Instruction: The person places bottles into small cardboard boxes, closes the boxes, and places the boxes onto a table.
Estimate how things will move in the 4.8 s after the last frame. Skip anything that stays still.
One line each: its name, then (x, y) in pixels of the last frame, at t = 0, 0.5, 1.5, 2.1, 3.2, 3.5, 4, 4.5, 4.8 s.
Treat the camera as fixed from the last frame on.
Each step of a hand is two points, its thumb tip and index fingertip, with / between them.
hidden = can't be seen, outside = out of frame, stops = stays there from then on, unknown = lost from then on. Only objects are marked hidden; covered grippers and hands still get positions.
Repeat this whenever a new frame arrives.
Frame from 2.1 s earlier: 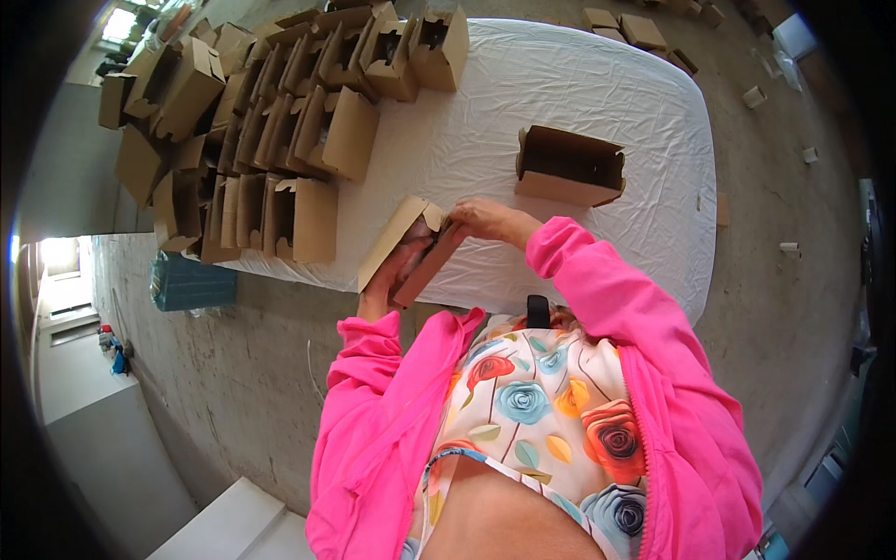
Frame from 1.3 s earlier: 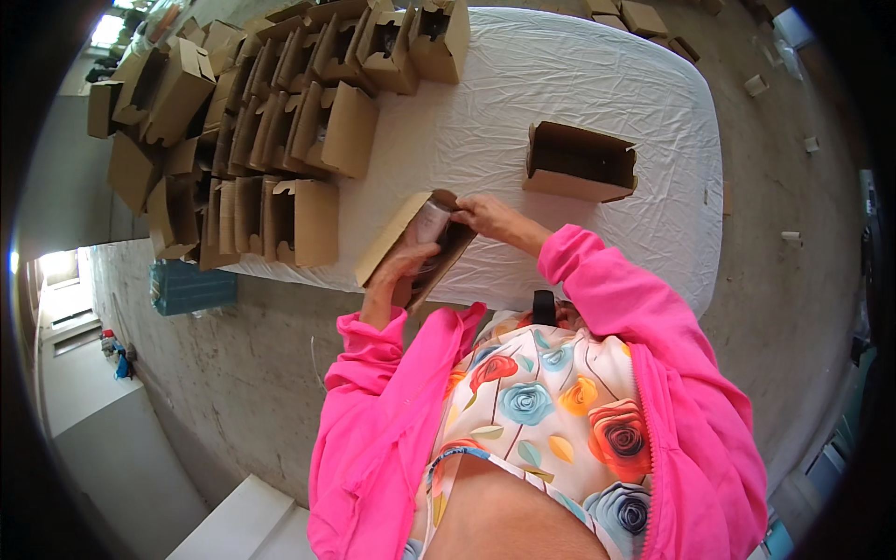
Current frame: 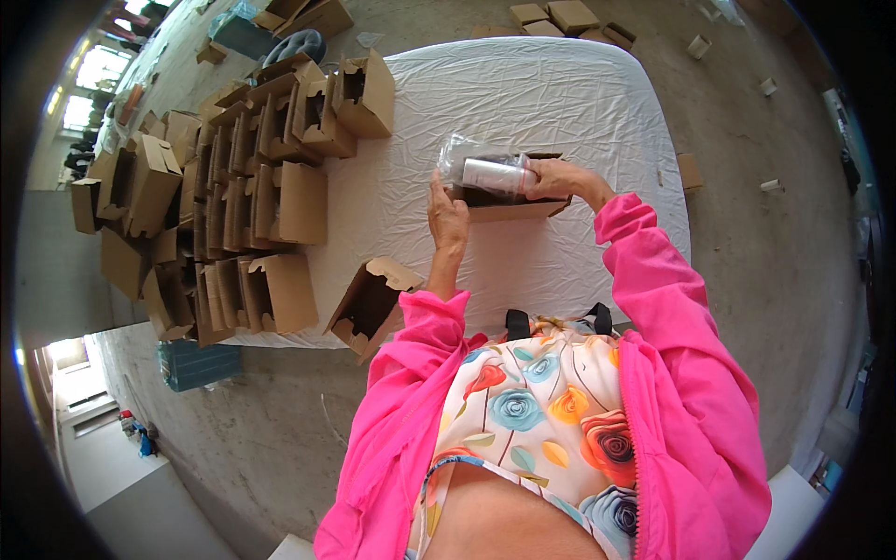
small brown cardboard box: (511, 200) (518, 198) (515, 187) (514, 184) (530, 171) (604, 76) (618, 64) stops
small brown cardboard box: (364, 95) (364, 95) (364, 95) (364, 95) (364, 95) (364, 95) (364, 95) (362, 100) (396, 94)
white bottle in clear plastic bag: (490, 172) (504, 178) (525, 184) (525, 184) hidden hidden hidden hidden hidden
left hand: (457, 197)/(452, 175) (491, 196)/(488, 163) (480, 207)/(479, 188) (483, 200)/(465, 151) (486, 166)/(476, 153) (510, 152)/(501, 129) (390, 144)/(375, 124) (363, 123)/(345, 116) (387, 127)/(383, 121)
right hand: (533, 200)/(525, 178) (534, 200)/(526, 167) (560, 212)/(565, 185) (553, 205)/(554, 176) (565, 178)/(563, 169) (627, 95)/(624, 102) (629, 71)/(632, 96) (626, 73)/(661, 90) (625, 104)/(653, 103)

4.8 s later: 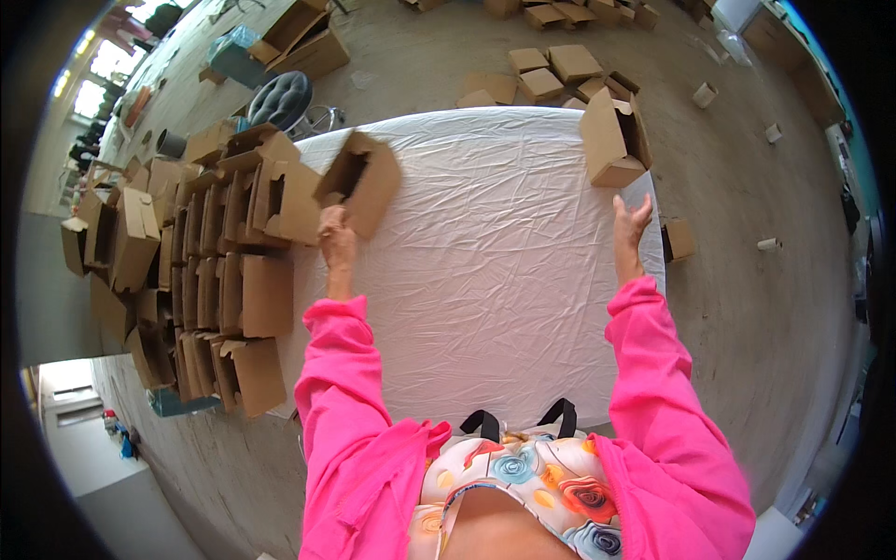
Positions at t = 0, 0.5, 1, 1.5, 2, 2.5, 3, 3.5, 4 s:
small brown cardboard box: (325, 403) (325, 403) (325, 403) (333, 400) (407, 404) (425, 399) (412, 408) stops
small brown cardboard box: (358, 183) (473, 318) (463, 332) (349, 309) (326, 324) (349, 299) (351, 319) (346, 311) (343, 321)
white bottle in clear plastic bag: hidden (470, 314) (470, 314) (470, 314) (470, 314) (470, 314) (424, 311) (375, 307) (305, 333)
left hand: (349, 220)/(344, 214) (428, 344)/(429, 340) (378, 374)/(375, 360) (311, 403)/(309, 396) (397, 370)/(397, 366) (338, 305)/(343, 293) (380, 308)/(376, 286) (369, 320)/(371, 293) (292, 337)/(259, 315)
right hand: (612, 197)/(646, 193) (494, 343)/(491, 325) (460, 349)/(458, 334) (356, 326)/(349, 323) (417, 406)/(412, 400) (448, 396)/(442, 383) (390, 344)/(384, 324) (382, 319)/(376, 291) (366, 337)/(364, 301)

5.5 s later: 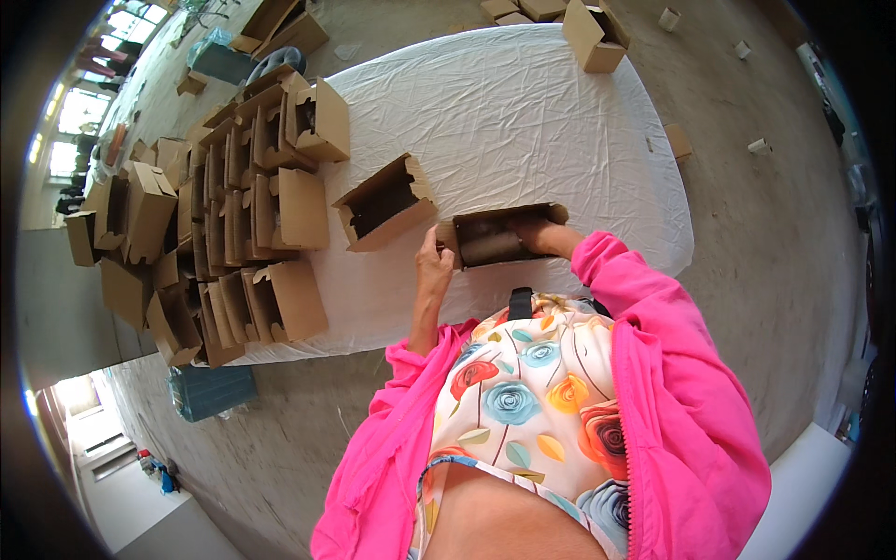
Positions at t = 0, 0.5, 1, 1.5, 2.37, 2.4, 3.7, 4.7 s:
small brown cardboard box: (504, 235) (505, 237) (503, 237) (509, 226) (624, 85) (623, 85) (629, 87) (556, 34)
left hand: (447, 250)/(444, 225) (469, 264)/(465, 247) (466, 262)/(457, 229) (475, 238)/(465, 223) (603, 104)/(598, 81) (603, 104)/(598, 81) (597, 75)/(603, 50) (518, 112)/(512, 96)
right hand: (518, 237)/(506, 225) (561, 251)/(560, 229) (552, 243)/(538, 209) (556, 237)/(550, 210) (654, 103)/(651, 83) (654, 102)/(651, 83) (620, 118)/(651, 93) (563, 62)/(584, 33)

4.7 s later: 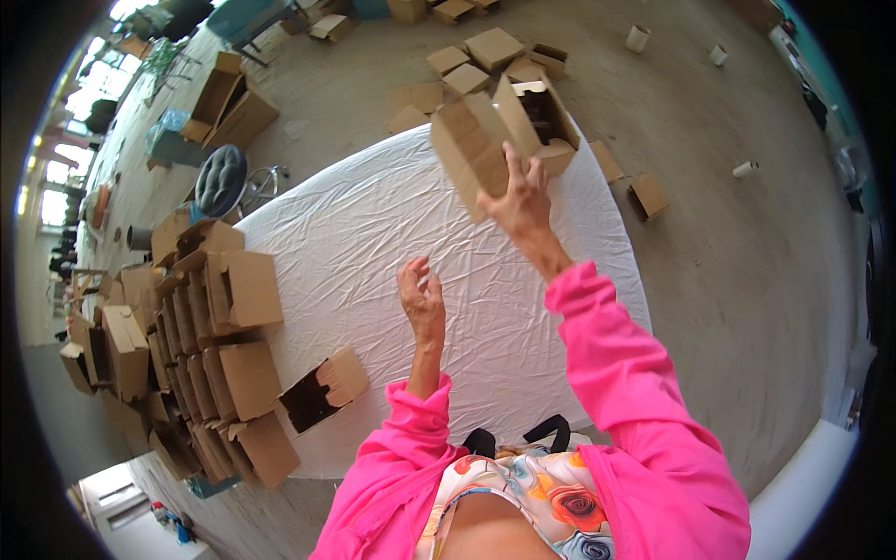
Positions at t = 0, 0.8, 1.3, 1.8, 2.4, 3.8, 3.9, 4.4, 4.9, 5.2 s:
small brown cardboard box: (323, 389) (321, 390) (332, 400) (355, 393) (380, 397) (325, 442) (325, 442) (325, 442) (325, 442) (343, 412)
small brown cardboard box: (242, 379) (242, 379) (242, 379) (242, 379) (259, 366) (245, 403) (243, 407) (244, 377) (257, 382) (257, 382)
white bottle in clear plastic bag: hidden hidden hidden (239, 380) hidden hidden hidden (239, 438) (307, 435) (392, 416)
left hand: (433, 277)/(425, 257) (309, 405)/(282, 405) (320, 427)/(302, 421) (242, 428)/(239, 421) (269, 376)/(263, 369) (260, 388)/(261, 383) (250, 390)/(250, 384) (227, 434)/(243, 420) (315, 431)/(294, 404) (335, 412)/(309, 398)
right hand: (487, 197)/(514, 146) (415, 320)/(410, 282) (358, 407)/(337, 386) (381, 381)/(371, 371) (418, 392)/(409, 379) (269, 450)/(263, 417) (275, 434)/(274, 414) (272, 419)/(281, 416) (316, 450)/(314, 421) (398, 431)/(400, 392)

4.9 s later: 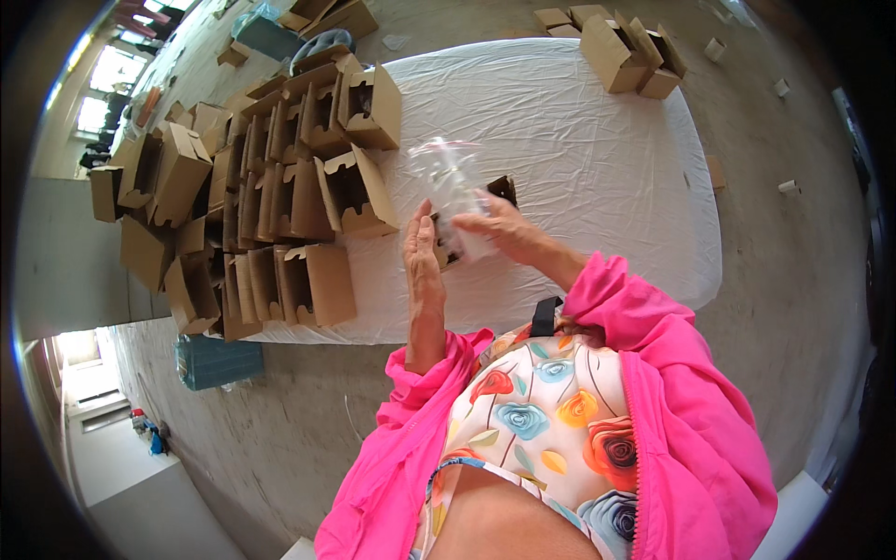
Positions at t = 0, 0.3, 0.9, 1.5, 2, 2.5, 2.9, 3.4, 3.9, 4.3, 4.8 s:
small brown cardboard box: (479, 217) (468, 220) (573, 233) (575, 231) (581, 233) (575, 232) (571, 231) (568, 230) (583, 96) (583, 47) (588, 52)
white bottle in clear plastic bag: (455, 199) (560, 189) (556, 222) (553, 234) (572, 232) (572, 232) hidden hidden hidden hidden hidden
left hand: (438, 226)/(411, 204) (439, 240)/(413, 221) (512, 222)/(515, 199) (518, 227)/(515, 206) (526, 241)/(527, 224) (532, 251)/(528, 218) (524, 244)/(530, 220) (519, 221)/(508, 210) (547, 129)/(536, 131) (577, 80)/(565, 79) (466, 99)/(448, 78)
right hand: (459, 220)/(453, 202) (559, 210)/(554, 187) (575, 246)/(572, 211) (567, 234)/(557, 219) (607, 261)/(620, 225) (599, 256)/(615, 216) (600, 255)/(608, 227) (594, 243)/(607, 219) (595, 88)/(586, 69) (579, 52)/(569, 37) (587, 60)/(581, 45)

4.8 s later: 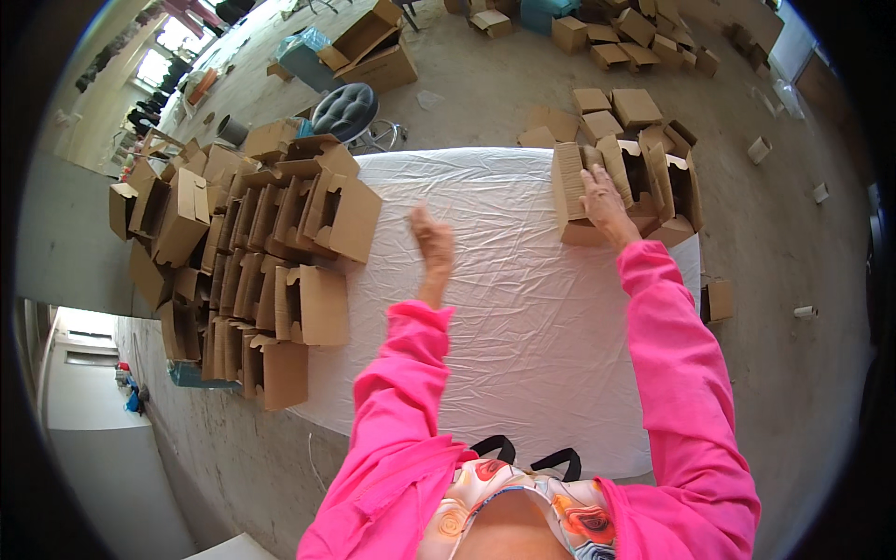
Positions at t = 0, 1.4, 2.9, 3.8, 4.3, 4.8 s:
small brown cardboard box: (581, 195) (567, 211) stops
small brown cardboard box: (343, 216) (449, 382) (355, 336) (328, 364) (319, 352) (306, 358)
white bottle in clear plastic bag: hidden (415, 403) hidden (323, 366) (246, 365) (382, 406)
left hand: (439, 225)/(420, 202) (380, 395)/(383, 394) (359, 353)/(362, 326) (336, 376)/(339, 352) (240, 360)/(236, 328) (396, 431)/(404, 390)
right hand: (586, 194)/(584, 172) (429, 412)/(424, 394) (485, 397)/(489, 383) (345, 392)/(337, 383) (331, 376)/(328, 368) (404, 435)/(408, 404)

